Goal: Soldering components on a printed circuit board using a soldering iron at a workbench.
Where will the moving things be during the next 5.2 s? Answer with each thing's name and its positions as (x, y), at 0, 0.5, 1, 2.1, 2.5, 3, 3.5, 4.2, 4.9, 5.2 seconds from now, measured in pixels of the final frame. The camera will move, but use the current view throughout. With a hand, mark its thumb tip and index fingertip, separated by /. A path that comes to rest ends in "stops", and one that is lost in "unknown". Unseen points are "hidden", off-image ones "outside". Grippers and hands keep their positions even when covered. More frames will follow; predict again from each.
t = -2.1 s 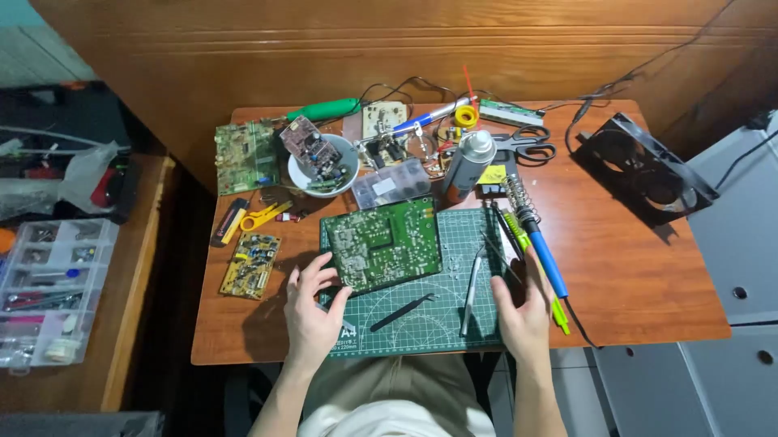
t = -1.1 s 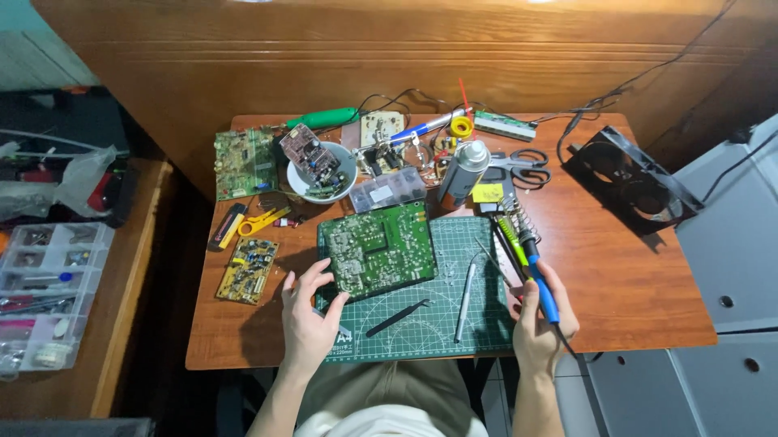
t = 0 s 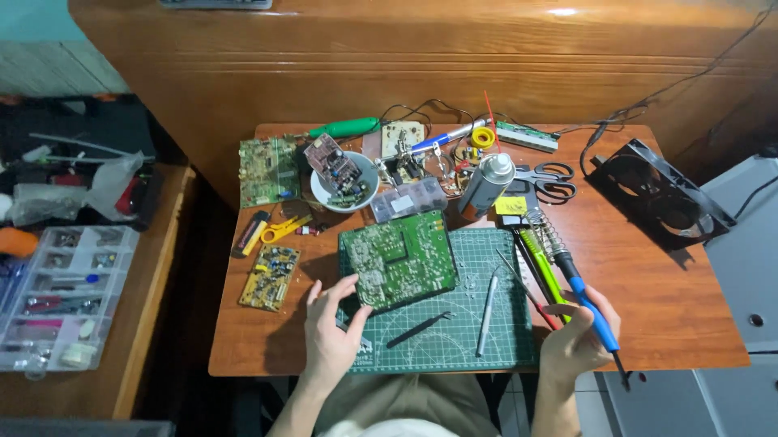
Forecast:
blue-handled soldering iron: (575, 280) (576, 285) hidden (469, 313) stops
left hand: (369, 307)/(356, 279) (367, 306)/(360, 279) (367, 304)/(363, 279) (364, 305)/(371, 285) (364, 305)/(377, 293) stops

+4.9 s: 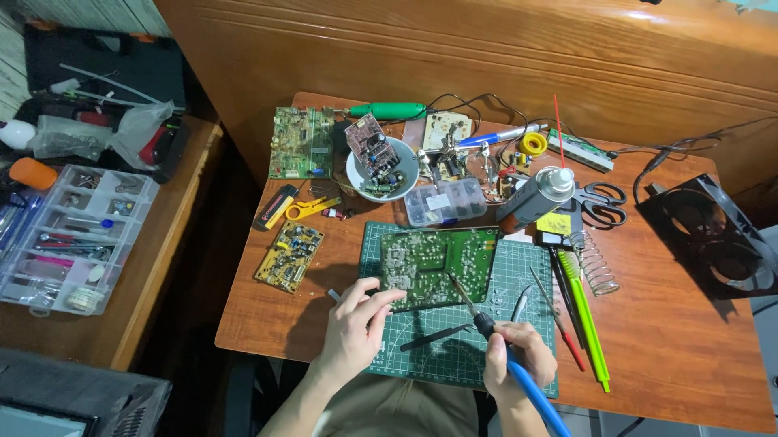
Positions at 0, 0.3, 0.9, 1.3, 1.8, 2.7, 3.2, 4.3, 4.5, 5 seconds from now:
blue-handled soldering iron: (494, 336) (492, 337) (493, 337) (490, 338) (483, 338) (476, 338) stops
right hand: (498, 337)/(501, 336) (497, 336)/(498, 335) (496, 336)/(498, 333) (492, 338)/(495, 334) (481, 339)/(484, 339) (472, 335)/(473, 337) stops

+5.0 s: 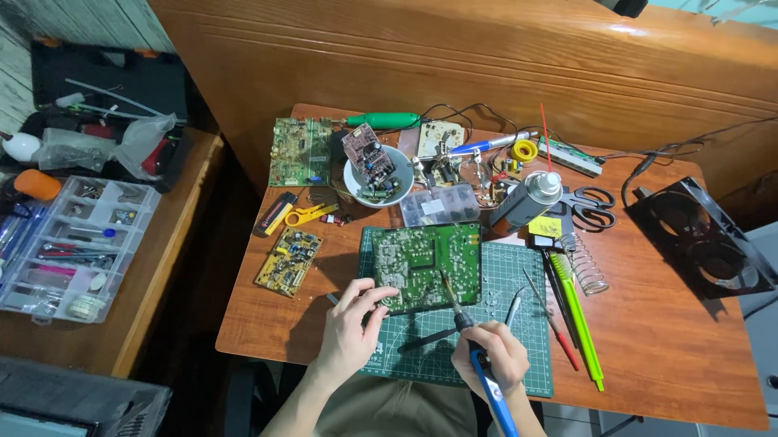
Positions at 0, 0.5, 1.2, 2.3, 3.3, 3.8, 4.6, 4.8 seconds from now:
right hand: (465, 332)/(465, 334) (478, 332)/(480, 330) stops

